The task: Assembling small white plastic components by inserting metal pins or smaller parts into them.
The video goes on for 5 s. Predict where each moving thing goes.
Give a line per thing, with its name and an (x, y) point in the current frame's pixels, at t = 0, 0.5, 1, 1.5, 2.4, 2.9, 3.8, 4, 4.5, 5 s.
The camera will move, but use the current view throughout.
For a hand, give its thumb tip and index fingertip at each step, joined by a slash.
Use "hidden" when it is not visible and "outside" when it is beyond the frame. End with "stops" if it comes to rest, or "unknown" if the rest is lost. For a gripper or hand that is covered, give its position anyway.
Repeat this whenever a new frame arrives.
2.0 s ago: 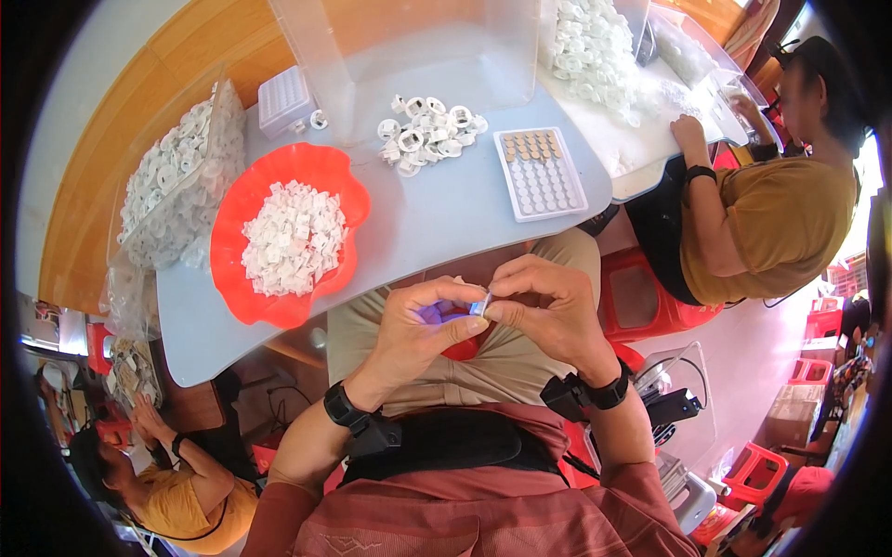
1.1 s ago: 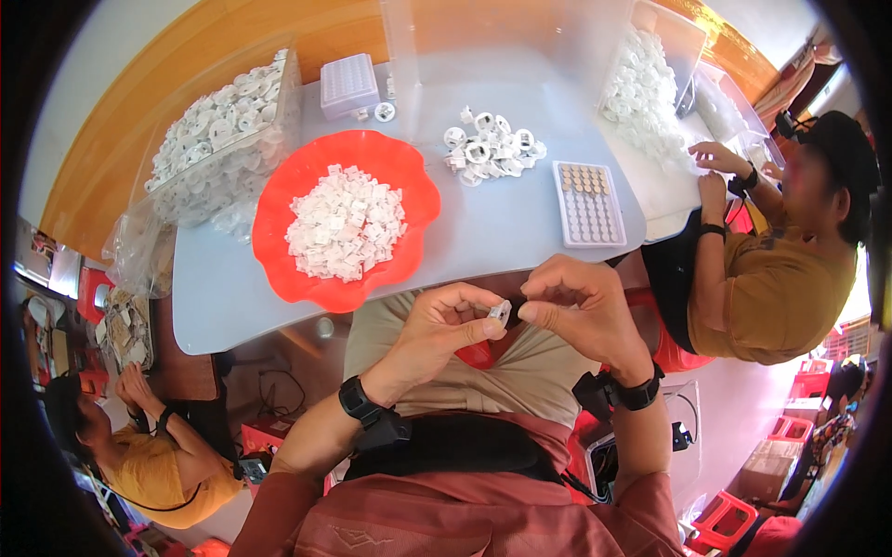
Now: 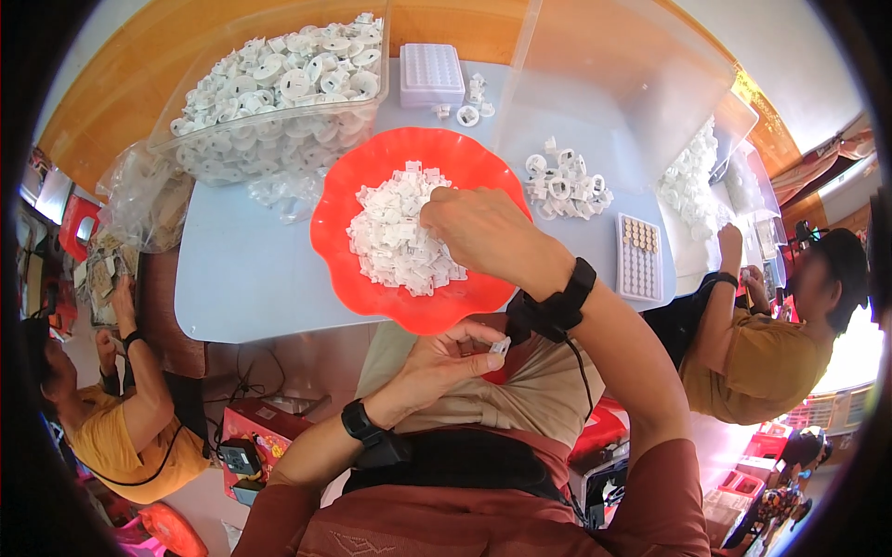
round white plastic housing: (500, 347) (502, 351) (503, 359) (509, 382) (505, 371) (517, 375) (528, 369) (531, 370) (535, 373) (541, 374)
small white plastic cover: hidden (471, 222) (526, 332) (530, 365) (521, 371) (534, 372) (535, 372) (537, 374) (537, 378) hidden
left hand: (495, 361)/(501, 341) (496, 367)/(503, 345) (494, 375)/(504, 353) (492, 396)/(507, 370) (488, 379)/(503, 356) (498, 382)/(513, 358) (515, 378)/(527, 355) (517, 381)/(528, 357) (522, 386)/(530, 364) (527, 384)/(539, 361)
right hand: (454, 231)/(443, 227) (492, 231)/(485, 224) (538, 330)/(532, 319) (534, 370)/(533, 354) (524, 381)/(520, 358) (538, 377)/(535, 360) (545, 377)/(541, 362) (546, 380)/(542, 366) (546, 380)/(544, 371) (551, 379)/(550, 368)

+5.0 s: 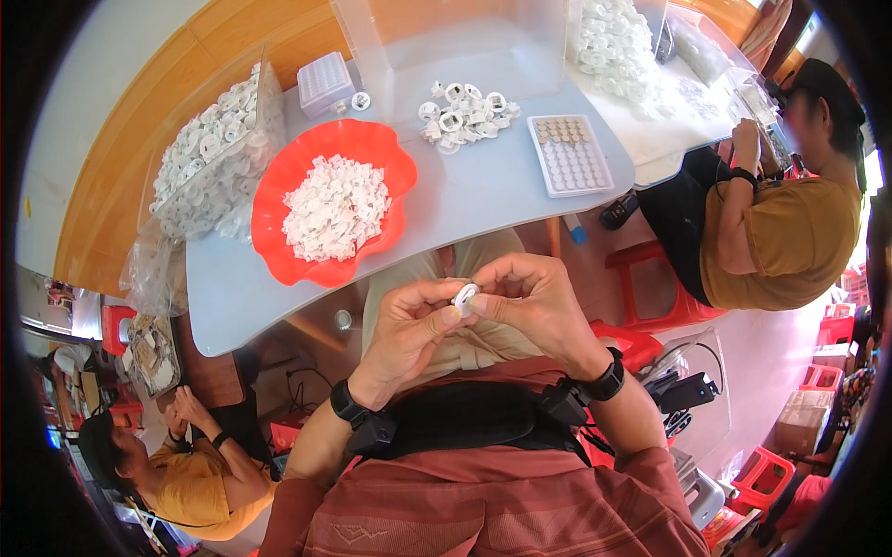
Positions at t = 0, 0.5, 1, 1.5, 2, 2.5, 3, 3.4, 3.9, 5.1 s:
round white plastic housing: (466, 297) (477, 297) (476, 295) (387, 269) (170, 151) hidden hidden hidden hidden hidden
left hand: (453, 310)/(462, 285) (465, 312)/(473, 286) (467, 313)/(475, 287) (388, 290)/(388, 257) (175, 147)/(172, 143) (169, 136)/(165, 131) (227, 195)/(223, 177) (257, 227)/(253, 206) (285, 239)/(277, 225) (253, 242)/(266, 221)
right hand: (474, 299)/(474, 289) (482, 298)/(479, 289) (486, 299)/(476, 281) (507, 309)/(499, 294) (532, 311)/(526, 299) (536, 305)/(529, 294) (508, 299)/(500, 287) (528, 316)/(523, 304) (546, 322)/(540, 307) (581, 293)/(575, 281)

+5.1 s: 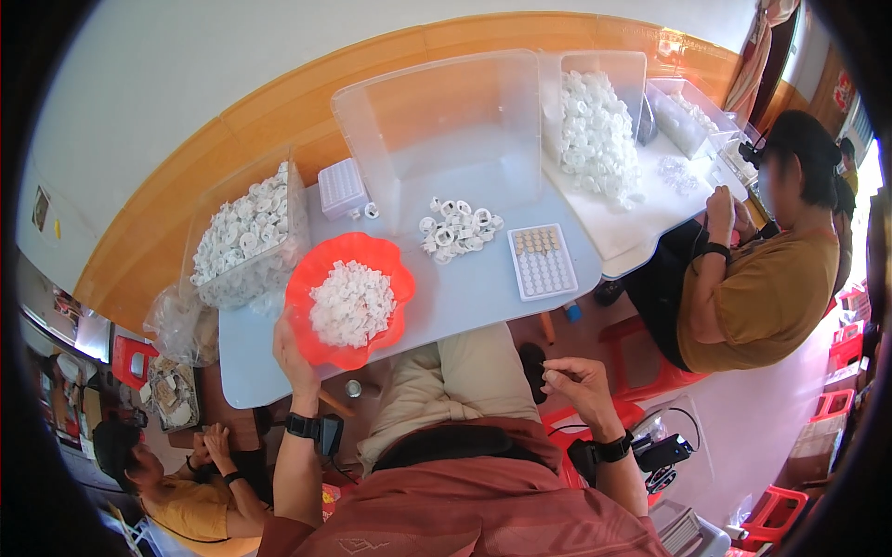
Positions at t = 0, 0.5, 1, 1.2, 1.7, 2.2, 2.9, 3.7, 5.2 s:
left hand: (283, 324)/(293, 307) (282, 325)/(298, 309) (289, 322)/(302, 309) (293, 322)/(301, 309) (302, 321)/(304, 306) (307, 324)/(310, 311) (307, 331)/(310, 320) (308, 334)/(302, 319) (383, 371)/(386, 349)
right hand: (550, 375)/(545, 365) (554, 369)/(548, 360) (560, 373)/(556, 365) (563, 374)/(560, 366) (554, 380)/(549, 368) (505, 330)/(502, 318) (442, 256)/(437, 247) (459, 270)/(465, 262) (416, 249)/(403, 238)

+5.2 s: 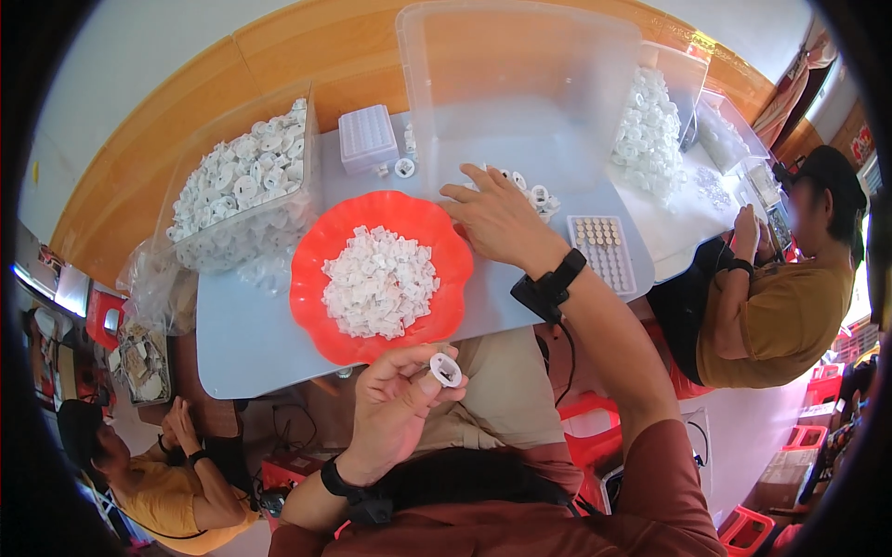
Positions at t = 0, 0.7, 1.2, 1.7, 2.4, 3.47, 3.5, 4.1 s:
round white plastic housing: (445, 370) (479, 381) (500, 380) (500, 379) (503, 380) (507, 373) (507, 373) (506, 366)
small metal button cell: hidden hidden hidden hidden (605, 245) (523, 369) stops
left hand: (427, 380)/(433, 350) (465, 398)/(470, 364) (487, 403)/(496, 363) (488, 389)/(497, 362) (492, 386)/(500, 364) (489, 372)/(501, 353) (488, 371)/(501, 353) (484, 362)/(505, 344)
right hand: (459, 222)/(444, 206) (492, 241)/(485, 224) (617, 249)/(613, 237) (611, 250)/(606, 243) (616, 250)/(611, 247) (535, 378)/(534, 364) stops

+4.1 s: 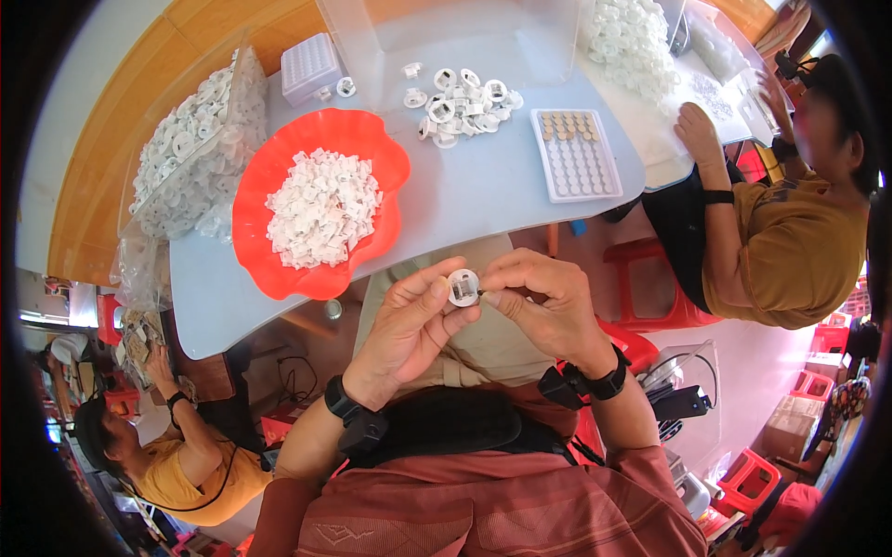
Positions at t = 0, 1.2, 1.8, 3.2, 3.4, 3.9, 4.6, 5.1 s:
round white plastic housing: (463, 287) (473, 300) (484, 308) (485, 300) stops
small metal button cell: hidden hidden hidden (586, 134) (587, 137) (602, 142) (492, 292) (489, 298)
left hand: (435, 283)/(461, 260) (454, 296)/(470, 281) (469, 304)/(483, 291) (470, 304)/(483, 283) (471, 304)/(485, 285) (471, 302)/(484, 283) (467, 299)/(481, 280) (463, 294)/(479, 278)
right hand: (491, 297)/(485, 281) (494, 306)/(492, 299) (489, 308)/(498, 296) (600, 139)/(596, 137) (601, 140)/(600, 138) (613, 146)/(613, 142) (504, 297)/(499, 282) (502, 302)/(499, 293)

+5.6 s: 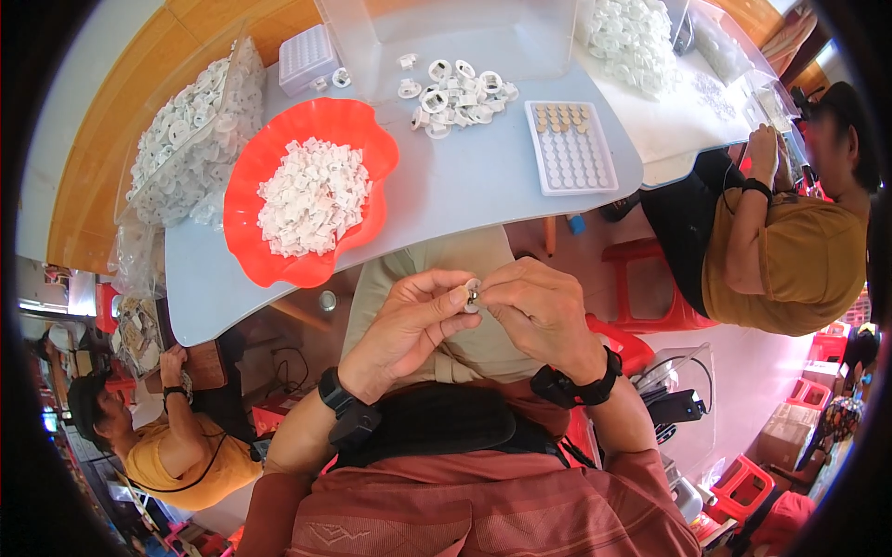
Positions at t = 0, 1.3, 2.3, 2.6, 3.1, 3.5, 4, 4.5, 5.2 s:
round white plastic housing: (472, 295) (474, 308) (476, 309) (472, 309) (467, 302) (448, 311) (409, 316) (404, 314) (412, 313)
left hand: (456, 291)/(471, 277) (462, 304)/(479, 293) (464, 307)/(477, 294) (461, 304)/(476, 291) (455, 300)/(470, 288) (432, 310)/(446, 293) (394, 319)/(410, 300) (389, 317)/(407, 298) (398, 316)/(412, 297)
right hand: (492, 301)/(486, 297) (480, 305)/(487, 294) (486, 311)/(487, 305) (481, 320)/(482, 304) (471, 323)/(473, 306) (415, 225)/(419, 215) (367, 194)/(362, 190) (368, 196)/(371, 197) (345, 201)/(349, 197)

